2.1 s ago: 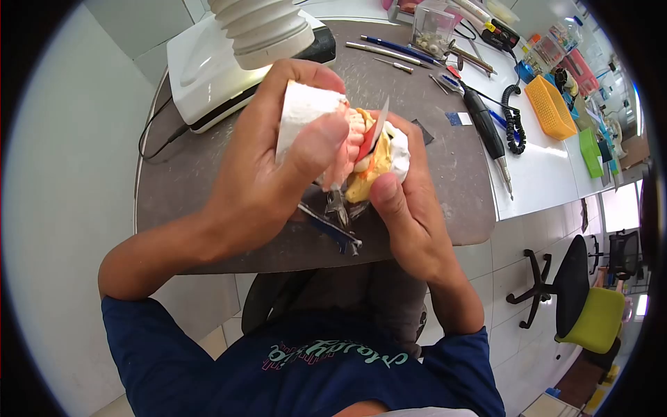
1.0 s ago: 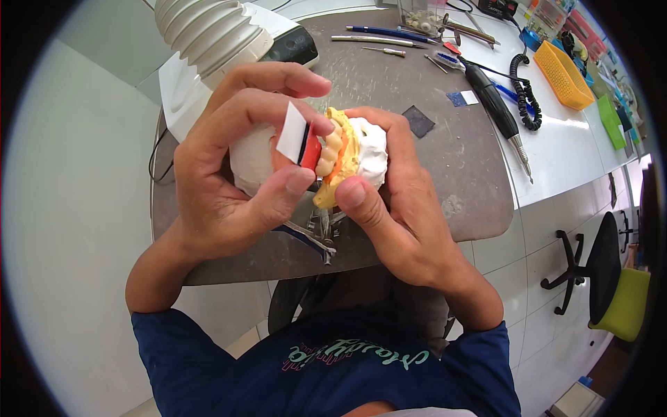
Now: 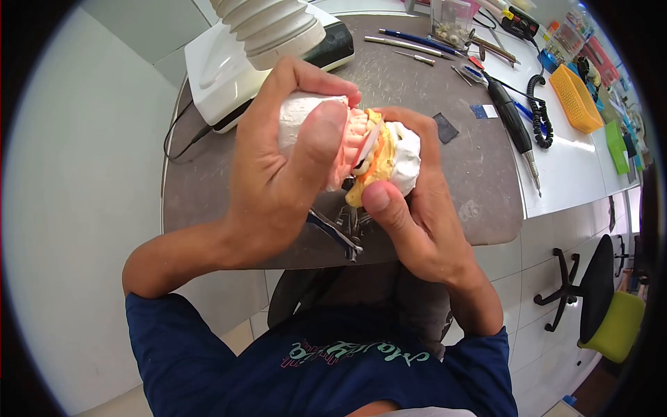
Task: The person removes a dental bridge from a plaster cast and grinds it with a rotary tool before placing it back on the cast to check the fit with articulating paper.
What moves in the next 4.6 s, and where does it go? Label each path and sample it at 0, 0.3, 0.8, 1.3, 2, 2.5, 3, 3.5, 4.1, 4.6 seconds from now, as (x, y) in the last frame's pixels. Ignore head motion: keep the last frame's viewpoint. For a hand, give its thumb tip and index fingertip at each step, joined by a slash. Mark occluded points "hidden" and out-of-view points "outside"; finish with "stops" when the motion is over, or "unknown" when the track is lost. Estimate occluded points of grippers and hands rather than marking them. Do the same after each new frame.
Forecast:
plaster dental casts on metal articulator: (349, 154) (352, 154) (342, 164) (344, 170) (337, 167) (333, 170) (340, 168) (385, 153) (408, 119) (416, 122)
tooth-colored dental bridge: (365, 164) (368, 159) (368, 158) (369, 160) (362, 159) (354, 166) (359, 165) (411, 165) (452, 125) (457, 134)
red articulating paper with white tab: (366, 149) (367, 142) (341, 166) (315, 162) (309, 153) (324, 163) (323, 144) (405, 127) hidden hidden
left hand: (328, 108)/(346, 96) (327, 101)/(348, 93) (356, 224)/(367, 96) (344, 183)/(366, 128) (354, 180)/(370, 109) (312, 118)/(325, 106) (333, 102)/(342, 96) (418, 90)/(404, 92) (431, 54)/(413, 64) (429, 74)/(421, 68)
right hand: (374, 191)/(377, 115) (378, 182)/(378, 112) (373, 203)/(385, 117) (376, 205)/(387, 121) (369, 208)/(383, 119) (352, 209)/(370, 118) (365, 212)/(379, 127) (413, 198)/(413, 129) (481, 143)/(492, 81) (453, 184)/(463, 89)

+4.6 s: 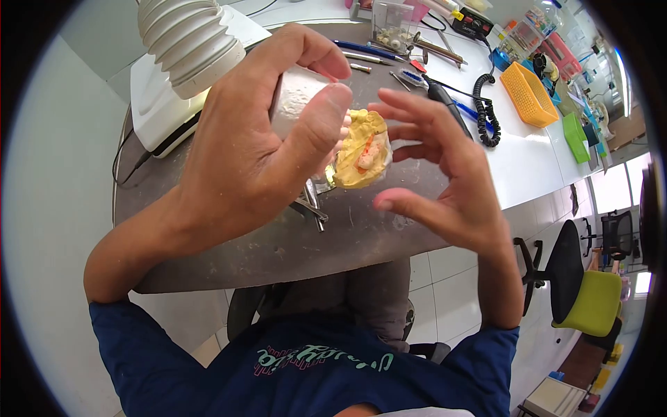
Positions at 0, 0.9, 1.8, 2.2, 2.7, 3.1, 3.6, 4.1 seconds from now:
plaster dental casts on metal articulator: (333, 141) (349, 139) (341, 106) stops
tooth-colored dental bridge: (369, 152) hidden (432, 200) (385, 206) (329, 174) (319, 180) (327, 183) (322, 178)
black corded rotary tool: (445, 102) (445, 102) (445, 102) (445, 102) (447, 116) (523, 175) (344, 222) (336, 207)
left hand: (331, 95)/(334, 86) (367, 156)/(407, 87) (398, 197)/(417, 141) (379, 213)/(378, 188) (325, 171)/(333, 155) (311, 176)/(321, 163) (320, 190)/(311, 169) (320, 187)/(306, 168)
right hand: (375, 199)/(383, 101) (377, 182)/(375, 169) (422, 207)/(453, 198) (381, 216)/(405, 205) (448, 138)/(475, 154) (527, 156)/(496, 162) (328, 215)/(371, 197) (324, 212)/(357, 201)

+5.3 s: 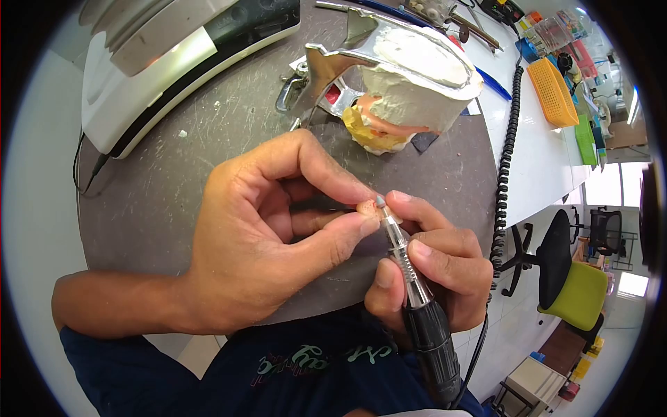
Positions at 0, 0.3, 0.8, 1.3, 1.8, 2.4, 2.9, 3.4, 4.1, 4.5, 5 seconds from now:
black corded rotary tool: (423, 311) (428, 309) (425, 309) (434, 303) (420, 306) (422, 306) (425, 307) (423, 306) (429, 304) (432, 304) (423, 309)
right hand: (364, 270)/(418, 247) (366, 262)/(424, 250) (365, 271)/(420, 243) (376, 272)/(435, 242) (363, 277)/(413, 246) (359, 266)/(416, 250) (363, 267)/(419, 249) (363, 277)/(415, 246) (365, 264)/(423, 248) (369, 265)/(427, 247) (362, 274)/(415, 243)

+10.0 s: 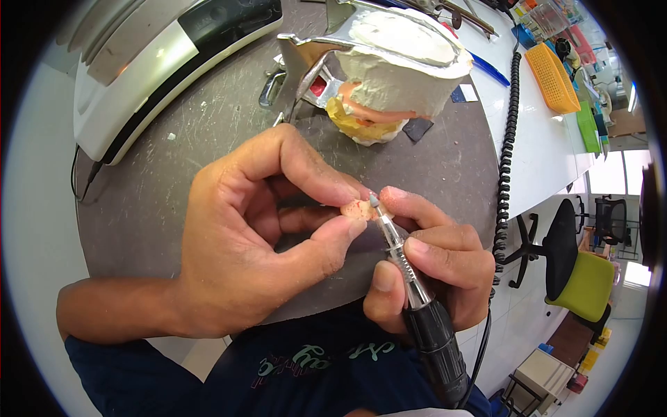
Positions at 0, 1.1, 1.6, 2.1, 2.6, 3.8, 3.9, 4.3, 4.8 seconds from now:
left hand: (348, 224)/(330, 197) (352, 222)/(326, 180) (350, 228)/(322, 190) (347, 224)/(318, 181) (349, 223)/(313, 171) (351, 224)/(313, 166) stops
right hand: (362, 274)/(417, 241) (352, 276)/(413, 244) (348, 260)/(403, 242) (349, 264)/(407, 244) (349, 262)/(402, 244) (352, 262)/(407, 245) (352, 262)/(407, 245) unknown

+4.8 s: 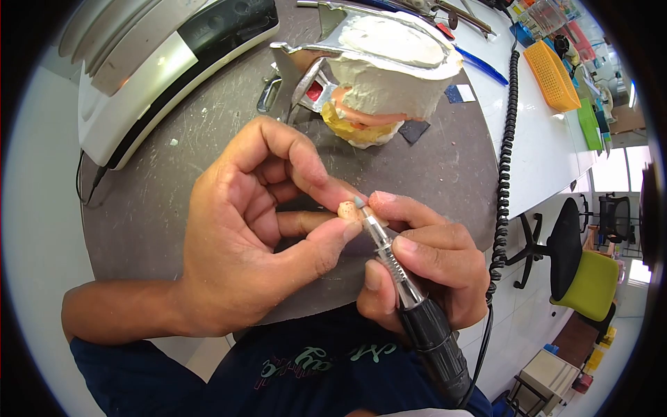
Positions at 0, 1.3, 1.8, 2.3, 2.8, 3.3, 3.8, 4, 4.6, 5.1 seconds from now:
right hand: (351, 261)/(404, 243) (356, 269)/(409, 251) (353, 271)/(401, 251) (368, 281)/(420, 242) (346, 277)/(401, 237) (348, 264)/(399, 244) (349, 262)/(402, 244) (346, 266)/(398, 244) (348, 264)/(401, 241) (350, 263)/(405, 246)

